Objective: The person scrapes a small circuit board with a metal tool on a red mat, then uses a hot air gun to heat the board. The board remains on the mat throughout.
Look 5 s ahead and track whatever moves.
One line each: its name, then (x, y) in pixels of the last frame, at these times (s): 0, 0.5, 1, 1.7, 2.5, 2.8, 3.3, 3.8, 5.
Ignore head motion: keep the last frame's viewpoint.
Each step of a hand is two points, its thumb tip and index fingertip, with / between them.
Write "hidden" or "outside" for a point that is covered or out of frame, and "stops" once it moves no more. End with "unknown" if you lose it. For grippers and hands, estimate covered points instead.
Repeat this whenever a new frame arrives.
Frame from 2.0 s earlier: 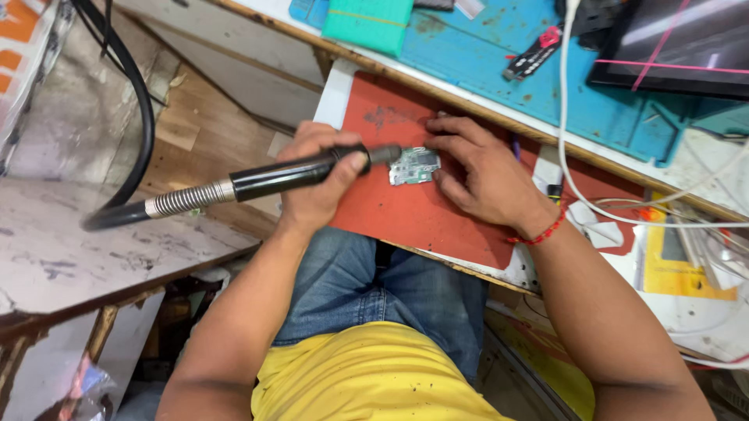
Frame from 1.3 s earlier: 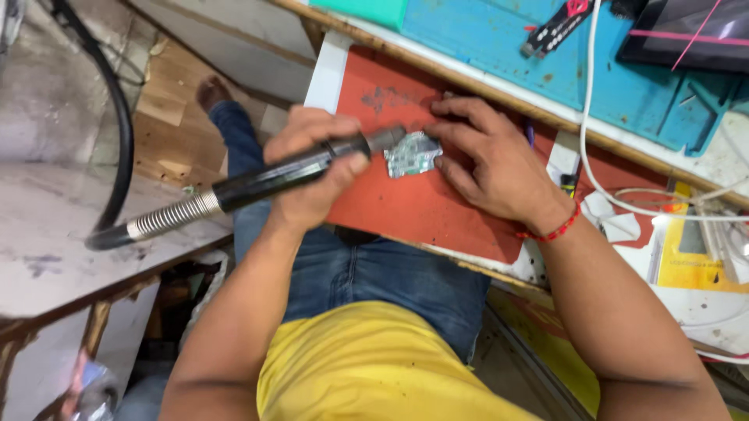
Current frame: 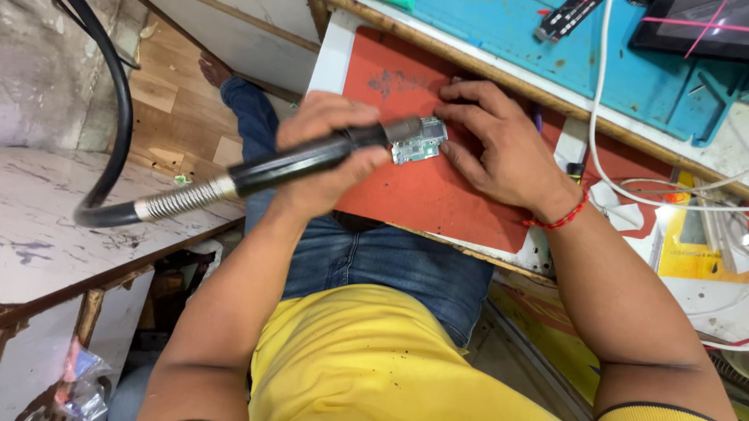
small green circuit board: (419, 141) (420, 123) (418, 126) (415, 137) (415, 145) (414, 143) (418, 139) (417, 147) (415, 145)
left hand: (390, 158)/(373, 121) (387, 166)/(374, 133) (390, 169)/(379, 136) (384, 163)/(369, 130) (380, 154)/(366, 123) (378, 154)/(367, 124) (387, 164)/(374, 130) (377, 153)/(367, 127) (383, 151)/(368, 118)

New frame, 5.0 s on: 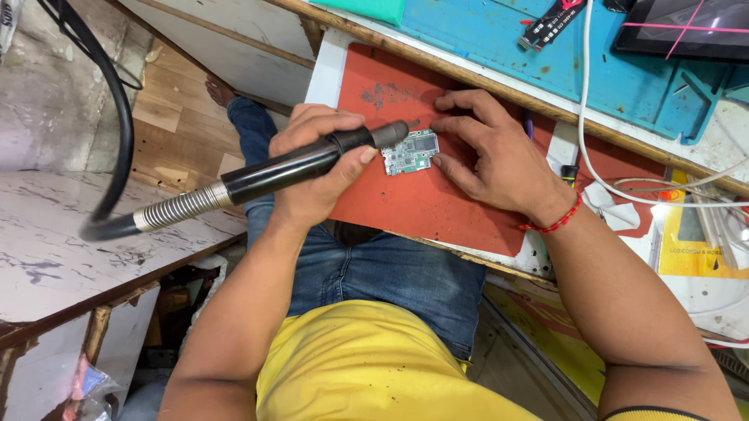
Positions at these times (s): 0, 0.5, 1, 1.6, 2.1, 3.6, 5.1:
left hand: (380, 160)/(364, 130) (380, 165)/(367, 135) (378, 170)/(365, 142) (375, 174)/(363, 145) (364, 157)/(352, 133) (368, 154)/(354, 133) (369, 151)/(351, 122)
right hand: (434, 160)/(427, 122) (438, 161)/(429, 128) (450, 162)/(434, 126) (447, 159)/(437, 125) (440, 173)/(429, 127) (440, 162)/(431, 120) (439, 146)/(429, 110)

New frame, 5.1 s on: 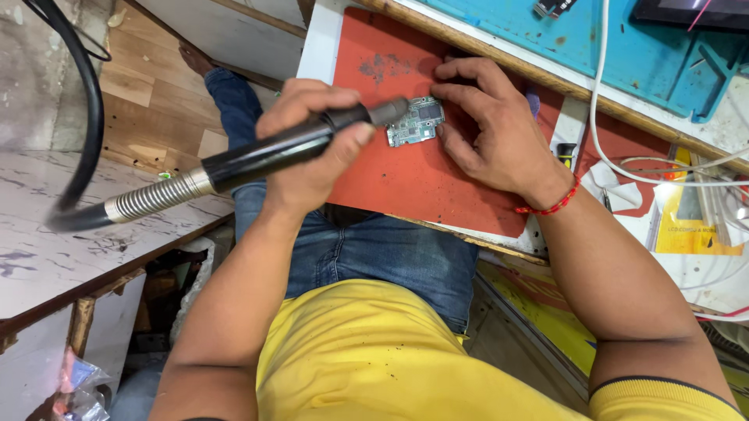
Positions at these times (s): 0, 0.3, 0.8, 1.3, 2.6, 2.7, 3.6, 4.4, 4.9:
black hot air gun: (267, 156) (277, 156) (284, 163) (271, 158) (273, 166) (261, 157) (262, 158) (263, 163) (272, 162)
left hand: (374, 134)/(354, 102) (385, 146)/(369, 115) (385, 148)/(366, 112) (374, 140)/(358, 112) (370, 143)/(355, 115) (365, 138)/(348, 112) (364, 138)/(348, 114) (360, 136)/(344, 116) (373, 150)/(357, 121)
right hand: (444, 128)/(434, 89) (449, 131)/(431, 95) (446, 129)/(431, 93) (443, 132)/(433, 93) (438, 150)/(427, 97) (440, 148)/(427, 99) (444, 142)/(434, 92) (442, 142)/(431, 92) (441, 151)/(423, 104)

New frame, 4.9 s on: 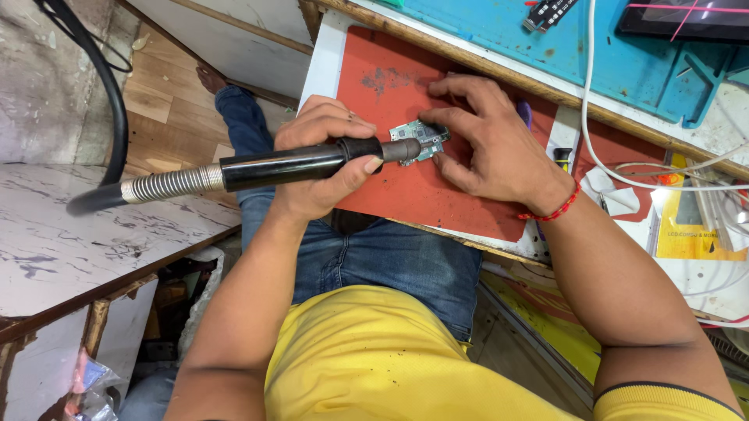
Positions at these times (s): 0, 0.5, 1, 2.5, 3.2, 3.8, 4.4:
left hand: (379, 156)/(364, 129) (382, 153)/(364, 126) (381, 149)/(363, 119) (380, 158)/(364, 130) (375, 146)/(357, 122) (383, 159)/(367, 128) (386, 170)/(374, 138)
right hand: (444, 159)/(428, 114) (446, 150)/(432, 102) (445, 145)/(431, 108) (448, 145)/(432, 105) (455, 137)/(437, 99) (450, 145)/(433, 110) (446, 144)/(433, 108)

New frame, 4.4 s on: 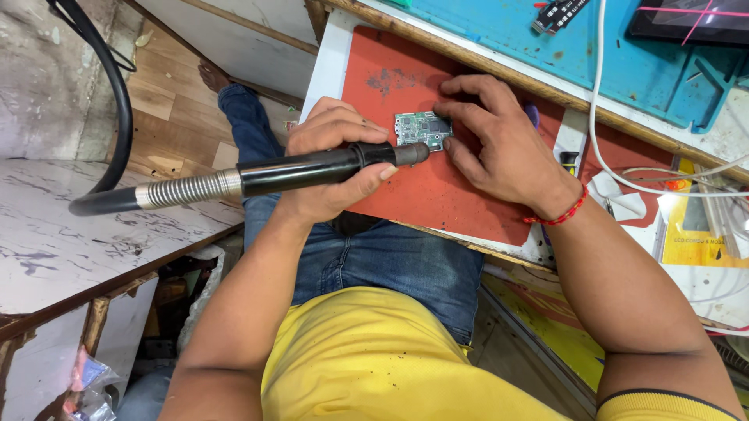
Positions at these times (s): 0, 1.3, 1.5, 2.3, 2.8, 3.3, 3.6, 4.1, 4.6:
black hot air gun: (298, 171) (249, 142) (257, 158) (264, 172) (272, 166) (282, 182) (271, 175) (280, 176) (276, 169)
left hand: (390, 171)/(379, 138) (345, 133)/(333, 112) (357, 150)/(343, 123) (366, 157)/(347, 129) (372, 155)/(356, 127) (372, 160)/(356, 134) (368, 155)/(351, 128) (377, 159)/(357, 123) (376, 157)/(355, 123)

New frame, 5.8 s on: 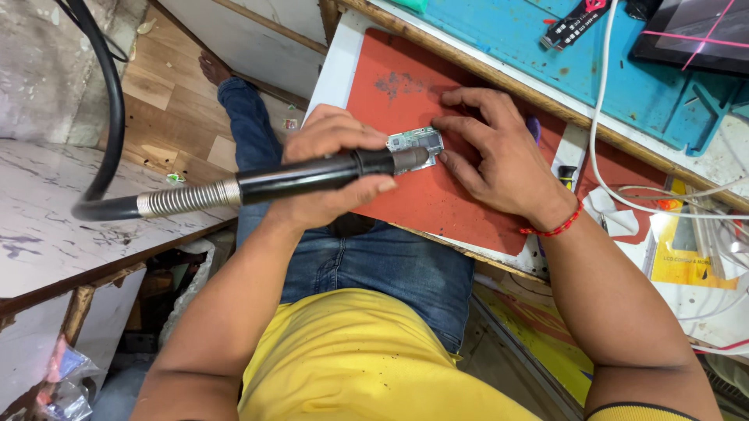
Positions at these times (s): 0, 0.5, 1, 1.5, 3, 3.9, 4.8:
black hot air gun: (296, 178) (288, 177) (276, 170) (277, 169) (267, 171) (268, 174) (273, 176)
small green circuit board: (415, 146) (413, 150) (414, 145) (416, 143) (418, 141) (430, 140) (419, 153)
left hand: (390, 177)/(374, 139) (382, 165)/(363, 130) (379, 171)/(362, 137) (380, 163)/(363, 129) (370, 155)/(350, 127) stops

